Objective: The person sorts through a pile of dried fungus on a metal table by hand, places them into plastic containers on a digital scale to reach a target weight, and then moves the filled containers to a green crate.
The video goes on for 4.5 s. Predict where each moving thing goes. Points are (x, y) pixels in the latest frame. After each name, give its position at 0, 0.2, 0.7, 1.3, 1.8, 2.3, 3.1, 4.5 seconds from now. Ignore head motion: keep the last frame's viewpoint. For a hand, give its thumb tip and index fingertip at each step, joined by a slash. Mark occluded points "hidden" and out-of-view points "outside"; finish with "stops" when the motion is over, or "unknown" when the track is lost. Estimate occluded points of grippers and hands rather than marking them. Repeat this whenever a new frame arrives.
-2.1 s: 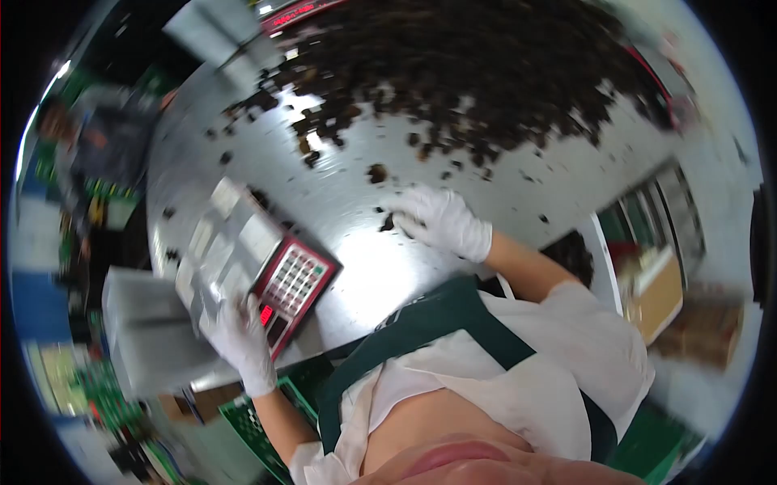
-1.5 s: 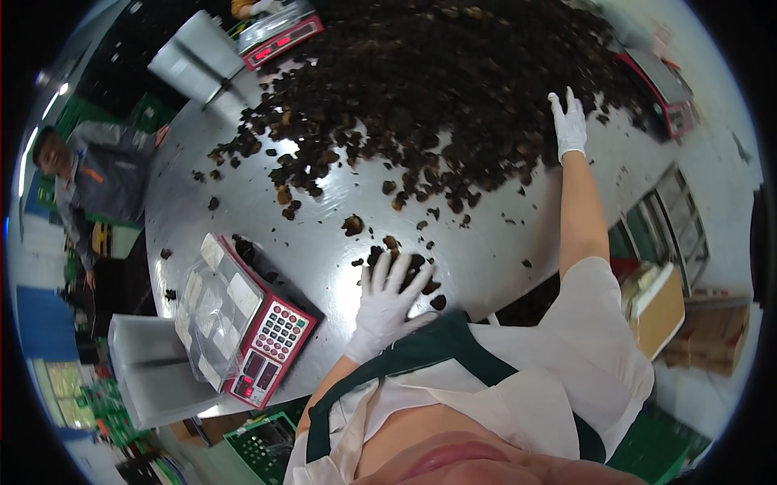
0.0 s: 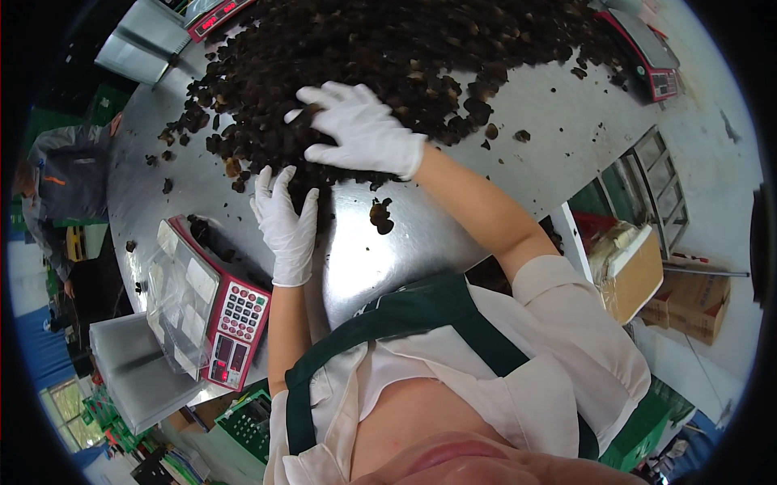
large pile of dark fungus: (382, 67) (358, 86) (343, 108) (339, 130) (358, 116) (352, 67) stops
handful of dark fungus: hidden hidden hidden hidden hidden (308, 100) (311, 86) (209, 283)
left hand: (312, 193)/(289, 169) (311, 181)/(293, 149) (318, 198)/(293, 165) (325, 266)/(301, 236) (322, 267)/(295, 239) (325, 266)/(299, 240) (215, 338)/(192, 334) (186, 328)/(162, 313)
right hand: (316, 155)/(311, 118) (419, 84)/(435, 53) (321, 199)/(307, 155) (366, 196)/(367, 131) (278, 160)/(252, 118) (283, 142)/(289, 123) (259, 93)/(270, 99) (286, 136)/(289, 105)

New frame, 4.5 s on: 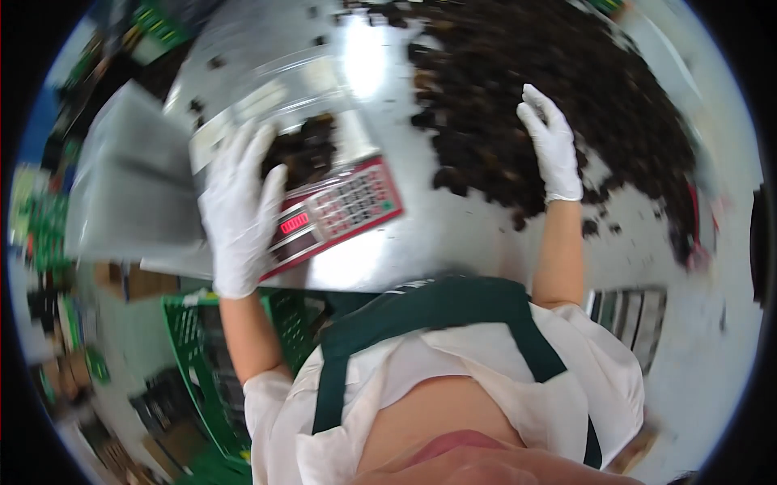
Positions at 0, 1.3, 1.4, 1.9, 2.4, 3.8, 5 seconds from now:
clear plastic clamshell container: (303, 145) hidden hidden (279, 149) (279, 149) (306, 139) (300, 133)
handful of dark fungus: (303, 148) (303, 148) (303, 148) (303, 148) hidden (310, 143) (304, 126)
left hand: (281, 166)/(272, 126) outside outside outside (252, 334)/(222, 369) (263, 125)/(273, 88) (239, 127)/(237, 110)
right hand: (521, 106)/(527, 88) (500, 73)/(485, 70) (431, 57)/(421, 59) (265, 159)/(253, 111) (524, 109)/(533, 79) (269, 72)/(268, 91) (272, 117)/(284, 104)

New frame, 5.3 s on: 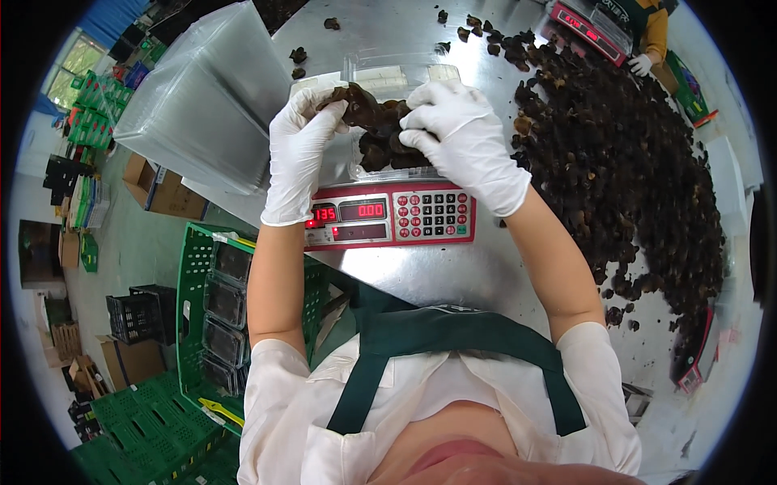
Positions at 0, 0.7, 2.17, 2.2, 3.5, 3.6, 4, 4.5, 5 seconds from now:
brown piece of fungus: (362, 107) (412, 70) (567, 313) (556, 315) (572, 316) (548, 306) hidden hidden hidden
left hand: (340, 105)/(342, 89) (322, 77)/(330, 64) (452, 171)/(462, 159) (476, 208)/(491, 194) (468, 173)/(469, 168) (506, 255)/(510, 252) (516, 296)/(528, 284) (480, 286)/(490, 278) (472, 278)/(481, 270)
right hand: (405, 137)/(413, 126) (424, 58)/(413, 67) (569, 293)/(566, 281) (552, 290)/(551, 266) (565, 300)/(563, 280) (541, 291)/(540, 262) (569, 388)/(571, 370) (552, 241)/(569, 217) (609, 210)/(599, 204)

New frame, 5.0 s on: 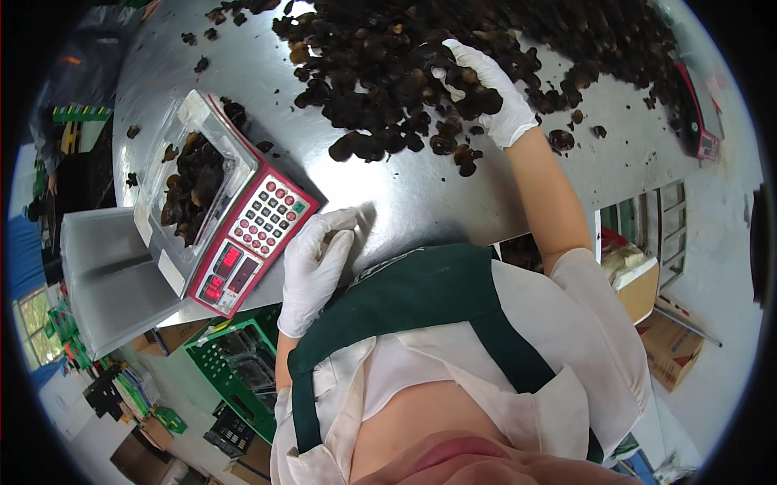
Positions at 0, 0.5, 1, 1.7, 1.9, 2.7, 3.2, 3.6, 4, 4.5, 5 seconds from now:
clear plastic clamshell container: (194, 184) (194, 184) (194, 196) (187, 198) (187, 198) (187, 198) (187, 198) (187, 198) (189, 195) (199, 177) (248, 259)
handful of dark fungus: (467, 92) (296, 70) (169, 194) hidden hidden hidden hidden hidden hidden hidden hidden
left hand: (349, 236)/(353, 221) (184, 267)/(174, 253) (197, 224)/(154, 202) (126, 185)/(112, 170) (142, 159)/(128, 154) (186, 179)/(180, 160) (117, 189)/(121, 179) (139, 178)/(126, 165) (135, 223)/(128, 193) (186, 238)/(162, 207) (221, 332)/(188, 301)
right hand: (445, 44)/(432, 47) (271, 41)/(254, 53) (162, 215)/(153, 193) (200, 119)/(192, 108) (227, 139)/(220, 130) (248, 104)/(243, 111) (187, 419)/(165, 408) (288, 299)/(283, 291) (244, 117)/(260, 97) (238, 148)/(238, 127) (246, 228)/(231, 187)

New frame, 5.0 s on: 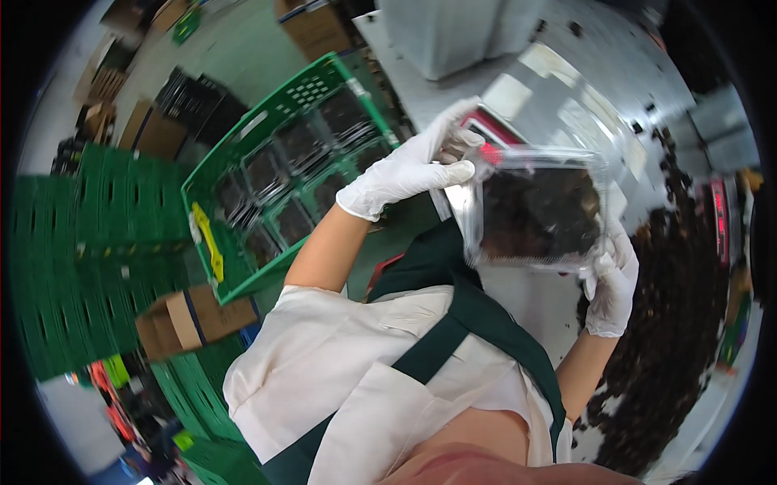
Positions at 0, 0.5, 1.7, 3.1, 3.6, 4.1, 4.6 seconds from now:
clear plastic clamshell container: (538, 212) (336, 160) hidden hidden hidden hidden hidden
clear plastic clamshell container: hidden hidden (569, 31) (609, 192) (609, 197) (620, 196) (629, 202)
handful of dark fungus: hidden hidden hidden (660, 232) (611, 163) (602, 179) (624, 202)
left hand: (476, 175)/(472, 106) (317, 162)/(317, 149) (535, 44)/(543, 34) (571, 179)/(599, 133) (598, 194)/(628, 187) (594, 178)/(602, 170) (579, 258)/(589, 252)
right hand: (598, 249)/(599, 206) (569, 199)/(564, 176) (611, 365)/(639, 372) (692, 212)/(690, 209) (640, 140)/(628, 127) (641, 138)/(622, 130) (597, 265)/(587, 240)

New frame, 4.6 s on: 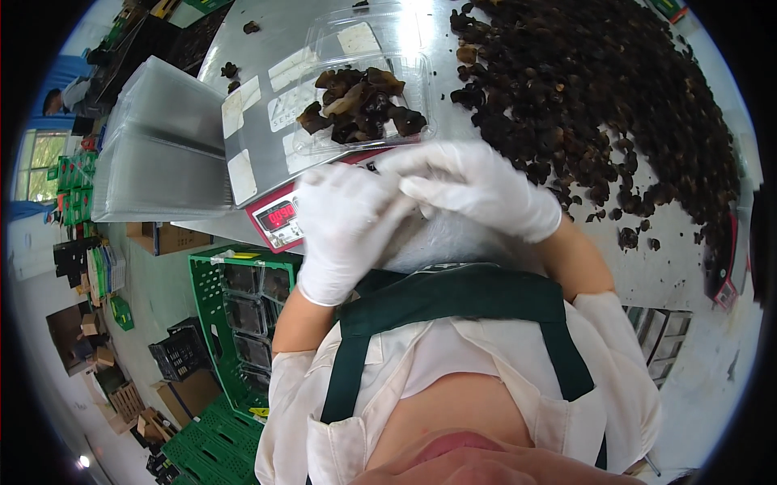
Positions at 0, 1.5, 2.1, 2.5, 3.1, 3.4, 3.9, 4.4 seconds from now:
handful of dark fungus: hidden (589, 66) (482, 42) (339, 102) hidden hidden hidden hidden
left hand: (404, 191)/(394, 186) (313, 95)/(312, 57) (355, 133)/(309, 85) (371, 137)/(302, 77) (231, 103)/(195, 80) (281, 59)/(257, 24) (303, 37)/(287, 14) (357, 251)/(350, 225)
right hand: (406, 189)/(387, 176) (592, 59)/(590, 55) outside (329, 120)/(316, 80) (553, 99)/(559, 65) (573, 134)/(575, 117) (536, 81)/(518, 82) (367, 46)/(357, 37)

